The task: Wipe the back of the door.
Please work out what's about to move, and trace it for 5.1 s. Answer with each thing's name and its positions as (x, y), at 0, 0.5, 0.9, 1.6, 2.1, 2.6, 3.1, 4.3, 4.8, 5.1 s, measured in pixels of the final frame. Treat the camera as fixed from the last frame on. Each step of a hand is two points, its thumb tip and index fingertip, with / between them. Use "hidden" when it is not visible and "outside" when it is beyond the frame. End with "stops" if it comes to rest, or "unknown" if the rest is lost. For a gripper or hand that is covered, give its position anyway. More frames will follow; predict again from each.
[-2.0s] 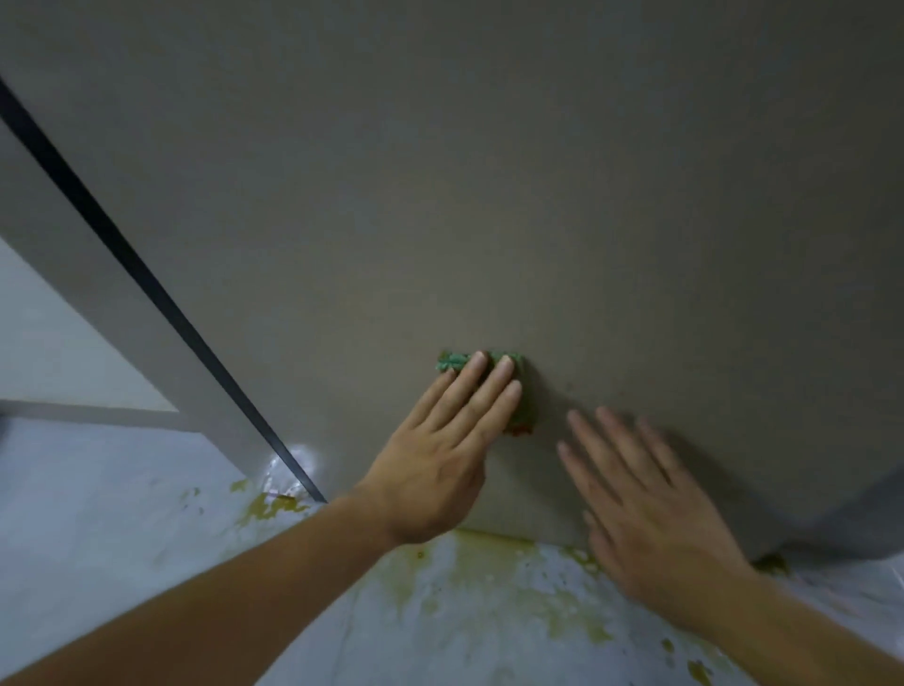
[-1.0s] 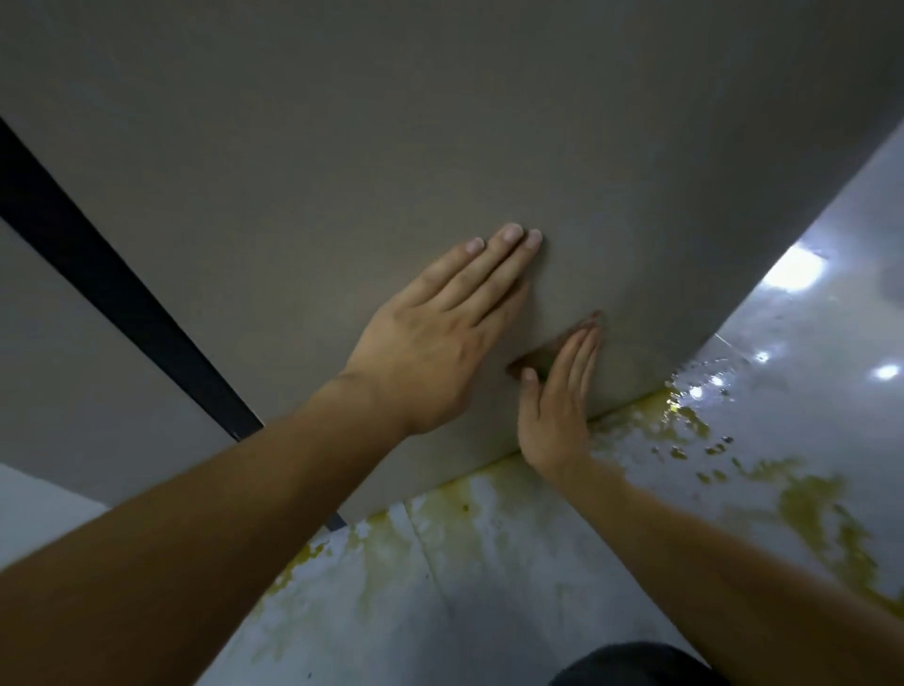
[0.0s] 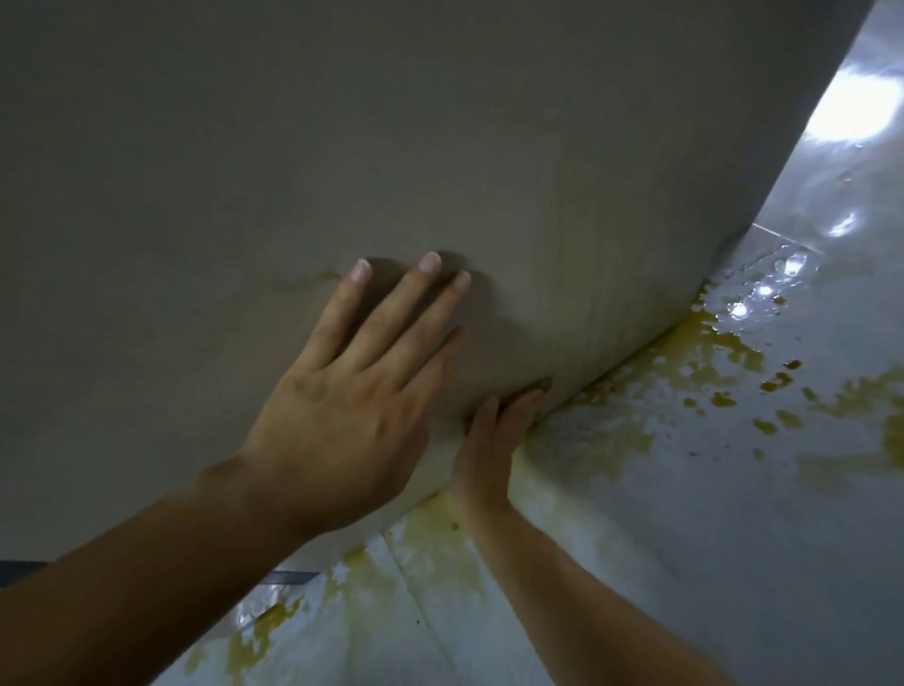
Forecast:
green and orange rag: (516, 397) (514, 382) (581, 174) (567, 99) outside hidden (745, 89) (659, 306) (637, 308) (621, 309)
left hand: (419, 383)/(447, 315) (416, 372)/(437, 292) (411, 359)/(460, 255) (372, 267)/(412, 78) (350, 47)/outside (344, 63)/outside (497, 222)/(542, 48) (552, 293)/(585, 187) (551, 290)/(580, 188) (560, 289)/(583, 191)
right hand: (487, 392)/(541, 387) (492, 388)/(549, 368) (509, 234)/(579, 169) (509, 203)/(531, 82) outside unknown

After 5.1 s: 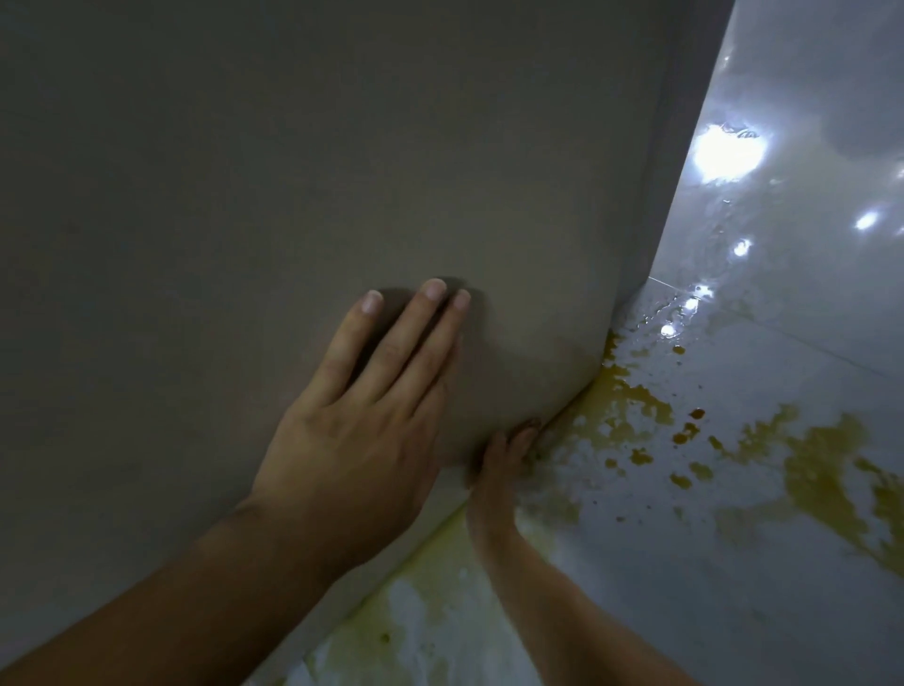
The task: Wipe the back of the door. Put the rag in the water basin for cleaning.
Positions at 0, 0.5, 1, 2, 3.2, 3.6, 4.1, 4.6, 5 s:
green and orange rag: (524, 392) (491, 403) (474, 389) (150, 211) (469, 340) outside outside outside hidden
left hand: (431, 413)/(441, 314) (422, 428)/(415, 318) (340, 487)/(341, 370) outside outside outside outside outside unknown

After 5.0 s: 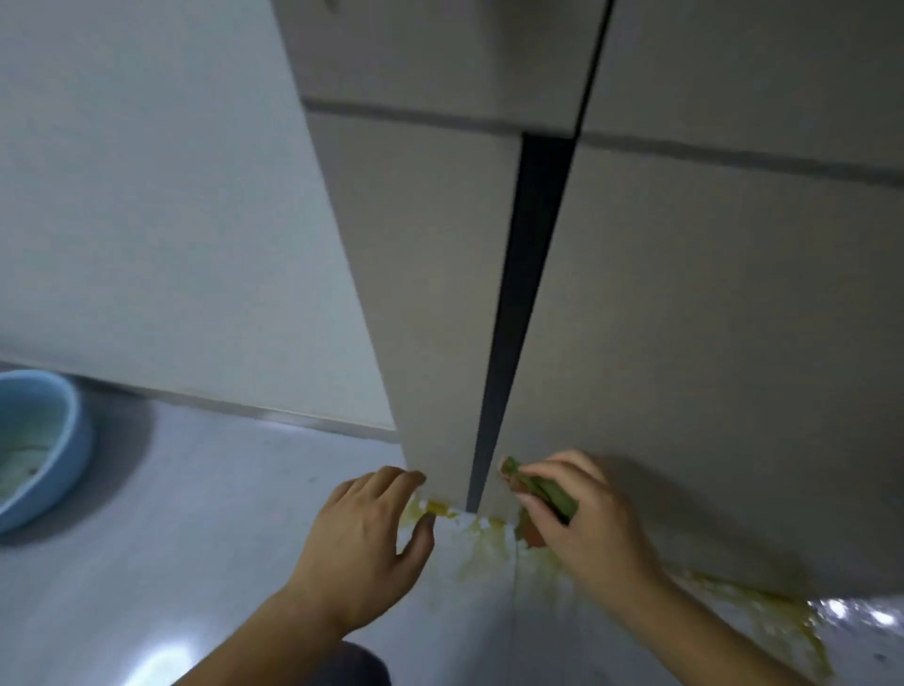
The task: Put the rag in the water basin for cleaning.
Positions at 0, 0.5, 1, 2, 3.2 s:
green and orange rag: (538, 499) (193, 311) hidden outside (39, 473)
left hand: (428, 516)/(423, 490) outside unknown
right hand: (527, 496)/(525, 478) (181, 338)/(77, 194) unknown

